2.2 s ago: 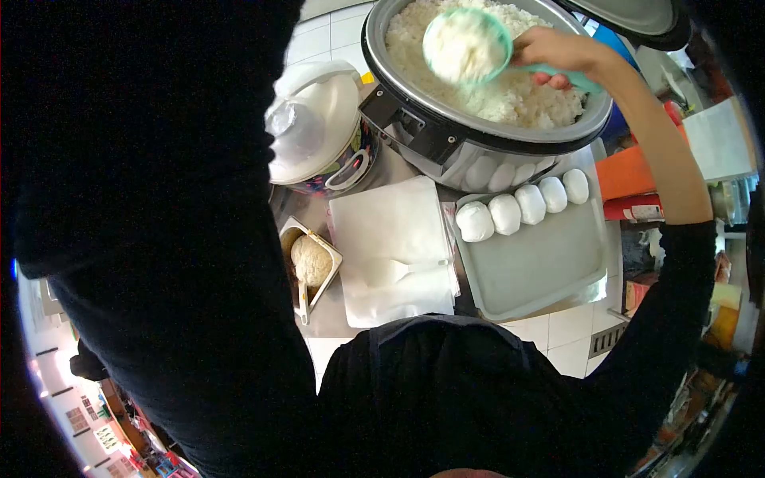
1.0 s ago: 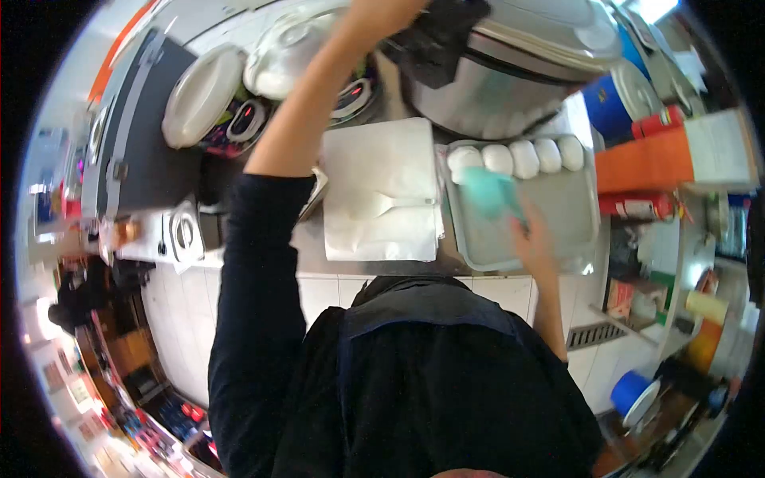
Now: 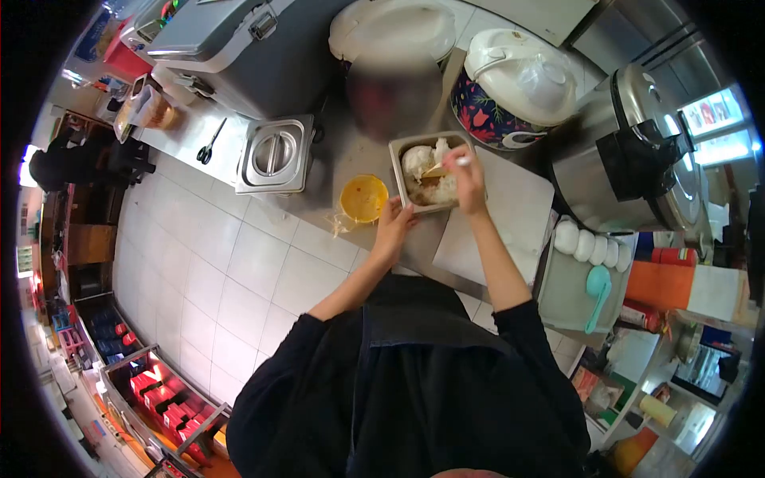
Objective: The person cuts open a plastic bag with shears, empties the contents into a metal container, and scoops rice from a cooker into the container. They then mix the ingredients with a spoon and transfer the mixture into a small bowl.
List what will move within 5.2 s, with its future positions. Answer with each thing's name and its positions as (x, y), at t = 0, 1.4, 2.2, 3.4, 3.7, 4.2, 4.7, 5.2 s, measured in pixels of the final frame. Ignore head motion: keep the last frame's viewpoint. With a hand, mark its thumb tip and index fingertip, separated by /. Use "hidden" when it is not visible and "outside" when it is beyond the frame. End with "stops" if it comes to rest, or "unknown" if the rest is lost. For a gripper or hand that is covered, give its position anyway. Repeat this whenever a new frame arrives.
open steel food pan: (433, 172) (422, 220) (425, 221) stops
white mixing spoon: (445, 166) (433, 211) (424, 206) hidden hidden hidden hidden (454, 208)
left hand: (408, 202)/(405, 195) (385, 197)/(391, 185) (383, 179)/(367, 178) (428, 166)/(409, 154) (430, 163)/(411, 152) (433, 166)/(418, 153) (436, 166)/(420, 151) (391, 189)/(377, 179)
right hand: (453, 155)/(449, 160) (427, 175)/(445, 194) (424, 185)/(438, 206) (428, 205)/(442, 224) (432, 208)/(445, 225) (422, 207)/(438, 220) (431, 187)/(440, 209) (467, 198)/(467, 198)

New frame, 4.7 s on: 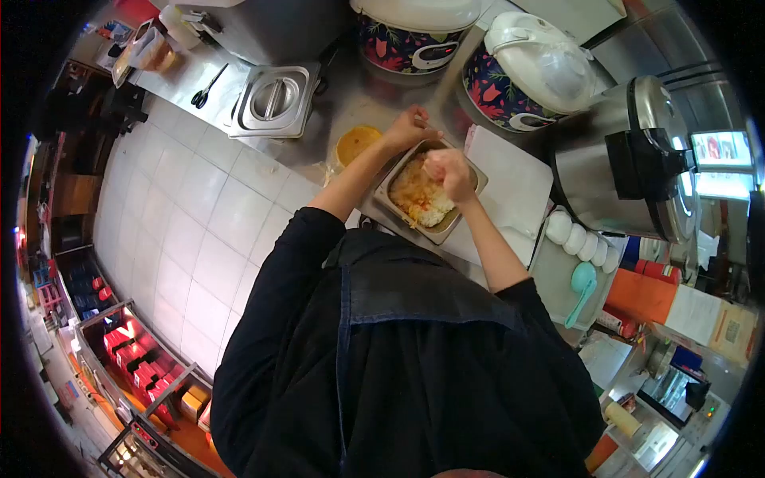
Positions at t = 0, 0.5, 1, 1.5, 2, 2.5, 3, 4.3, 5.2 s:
open steel food pan: (430, 190) (429, 187) (426, 187) (423, 189) (412, 198) (412, 199) (411, 195) stops
white mixing spoon: hidden (454, 176) (443, 161) (424, 162) (433, 182) (417, 203) (424, 165) (441, 203) (419, 196)
left hand: (440, 132)/(426, 115) (393, 145)/(379, 134) (375, 183)/(378, 188) (377, 152)/(380, 162) (380, 147)/(380, 160) (380, 145)/(378, 151) (381, 140)/(380, 144) (390, 132)/(390, 138) (392, 133)/(392, 135)
right hand: (436, 148)/(442, 173) (470, 166)/(470, 167) (464, 186)/(466, 186) (434, 162)/(445, 156) (466, 184)/(450, 176) (451, 208)/(446, 202) (448, 187)/(450, 188) (473, 205)/(464, 198) (444, 200)/(445, 200)

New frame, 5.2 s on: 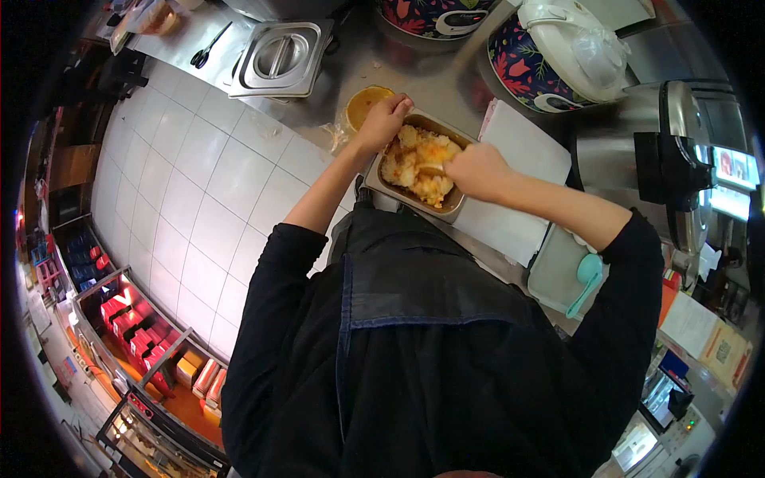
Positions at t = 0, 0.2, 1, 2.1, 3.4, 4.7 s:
open steel food pan: (422, 165) (421, 164) (440, 152) (435, 149) (437, 163) (443, 162)
white mixing spoon: (435, 168) (432, 152) (451, 130) (439, 148) (451, 176) (471, 148)
left hand: (410, 98)/(408, 101) (411, 98)/(408, 101) (424, 89)/(422, 98) (446, 90)/(440, 100) (485, 125)/(469, 130) (506, 110)/(500, 108)
right hand: (461, 176)/(463, 175) (460, 156)/(461, 154) (463, 131)/(468, 134) (463, 158)/(465, 155) (489, 183)/(482, 173) (501, 179)/(500, 178)

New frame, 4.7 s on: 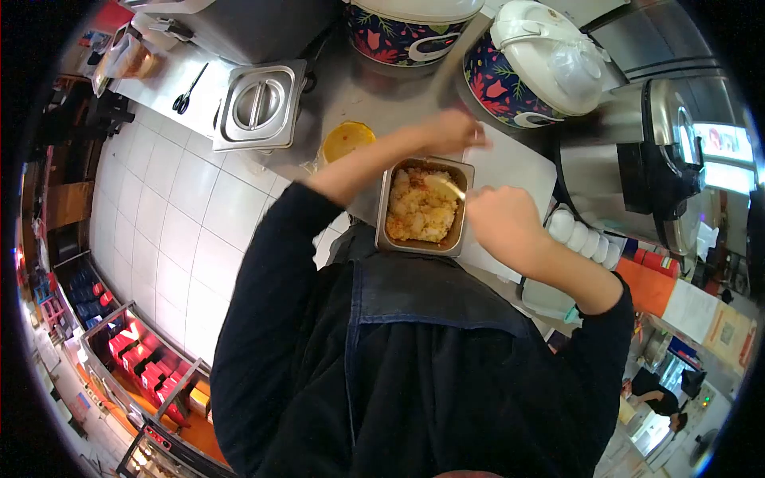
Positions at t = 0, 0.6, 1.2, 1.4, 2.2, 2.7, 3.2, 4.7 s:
open steel food pan: (424, 206) (417, 192) (408, 185) (408, 185) (409, 184) (424, 173) (419, 176) (421, 163)
white mixing spoon: (451, 189) (438, 173) (424, 162) (419, 169) (416, 171) (444, 149) (430, 155) (453, 156)
left hand: (485, 140)/(479, 136) (374, 177)/(373, 166) (397, 138)/(405, 134) (398, 138)/(405, 135) (397, 136)/(404, 133) (399, 135)/(399, 128) (417, 124)/(421, 123) (418, 115)/(423, 114)
right hand: (482, 217)/(481, 215) (458, 193)/(459, 194) (434, 168)/(436, 161) (459, 178)/(444, 167) (441, 178)/(448, 179) (459, 165)/(467, 166) (435, 154)/(435, 154) (480, 170)/(482, 172)

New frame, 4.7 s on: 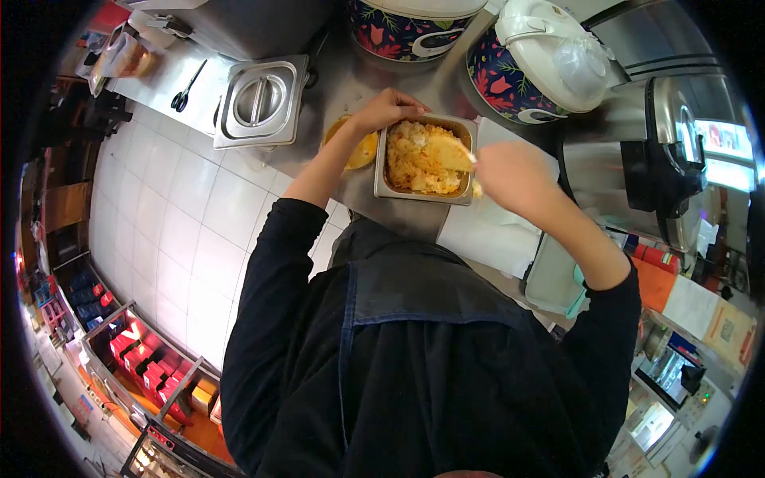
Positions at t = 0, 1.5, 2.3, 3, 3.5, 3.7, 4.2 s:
white mixing spoon: (459, 153) (433, 165) (410, 159) (424, 149) (441, 164) (462, 146) (450, 135)
left hand: (422, 111)/(427, 110) (432, 113)/(434, 114) (433, 108)/(434, 109) (437, 113)/(441, 114) (437, 115)/(439, 115) (385, 109)/(380, 110) (402, 121)/(403, 116)
right hand: (486, 167)/(488, 169) (459, 177)/(461, 177) (432, 166)/(437, 165) (438, 154)/(446, 159) (470, 171)/(478, 175) (484, 165)/(488, 171) (463, 142)/(462, 150)

